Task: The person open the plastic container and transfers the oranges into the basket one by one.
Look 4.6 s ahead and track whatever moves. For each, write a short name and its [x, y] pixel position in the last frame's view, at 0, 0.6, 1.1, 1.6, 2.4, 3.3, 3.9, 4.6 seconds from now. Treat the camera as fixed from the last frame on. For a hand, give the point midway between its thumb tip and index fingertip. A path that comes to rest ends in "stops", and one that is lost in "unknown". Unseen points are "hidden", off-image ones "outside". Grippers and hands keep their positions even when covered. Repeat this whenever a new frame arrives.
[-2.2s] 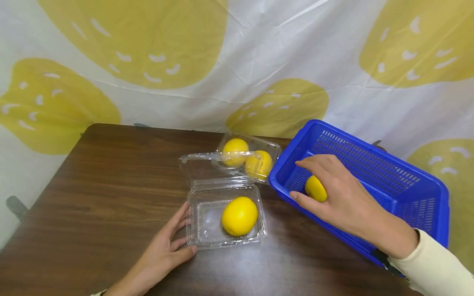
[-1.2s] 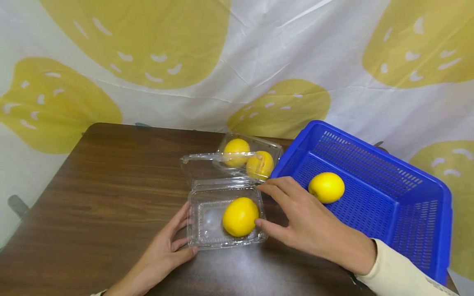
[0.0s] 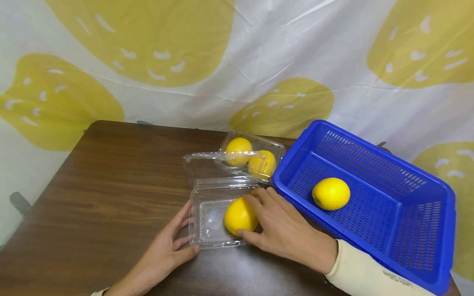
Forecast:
yellow citrus fruit: [241, 216] [239, 214] [239, 212] [239, 213] [244, 214] [257, 213] [271, 206] [290, 191]
right hand: [244, 212] [234, 210] [234, 208] [235, 208] [240, 210] [253, 210] [267, 203] [284, 188]

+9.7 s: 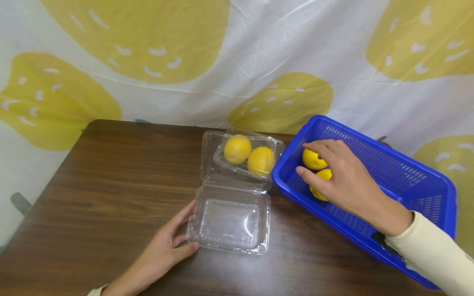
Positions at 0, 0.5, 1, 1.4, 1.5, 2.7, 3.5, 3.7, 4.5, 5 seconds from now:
open clear plastic clamshell container: hidden [233, 197] [233, 197] [233, 197] [232, 197] [187, 184] [167, 179] [162, 175] [153, 159] [153, 159]

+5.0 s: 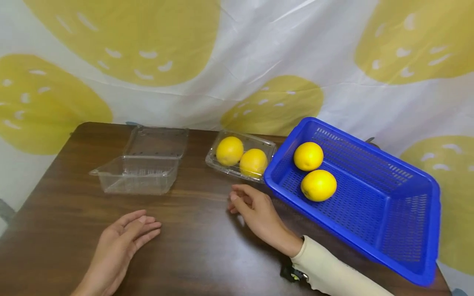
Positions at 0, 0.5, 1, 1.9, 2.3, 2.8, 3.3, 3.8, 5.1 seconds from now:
closed clear plastic container with two fruits: [241, 156] [241, 156] [241, 156] [241, 156] [240, 154] [236, 157] [232, 163] [230, 170] [227, 199]
left hand: [154, 209] [190, 205] [206, 195] [217, 162] [216, 156] [210, 162] [206, 174] [204, 184] [200, 218]
right hand: [234, 188] [257, 188] [259, 188] [257, 186] [257, 186] [257, 187] [258, 189] [258, 195] [263, 218]

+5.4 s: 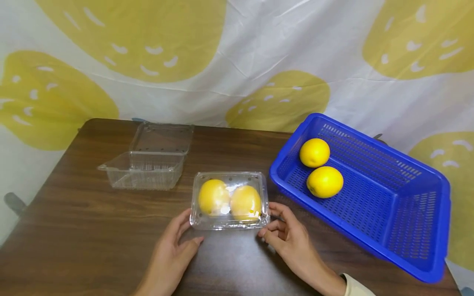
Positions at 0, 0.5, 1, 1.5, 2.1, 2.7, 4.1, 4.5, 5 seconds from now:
left hand: [201, 218] [203, 212] [212, 214] [223, 211] [244, 211] [256, 208] [260, 206] stops

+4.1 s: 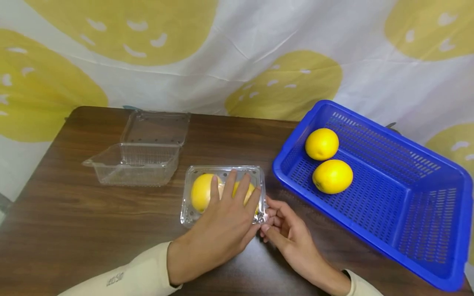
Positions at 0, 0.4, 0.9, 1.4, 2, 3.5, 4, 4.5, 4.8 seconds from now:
left hand: [262, 204] [264, 202] [264, 203] [266, 197] [266, 199] [239, 204] [227, 204] [218, 206] [214, 206]

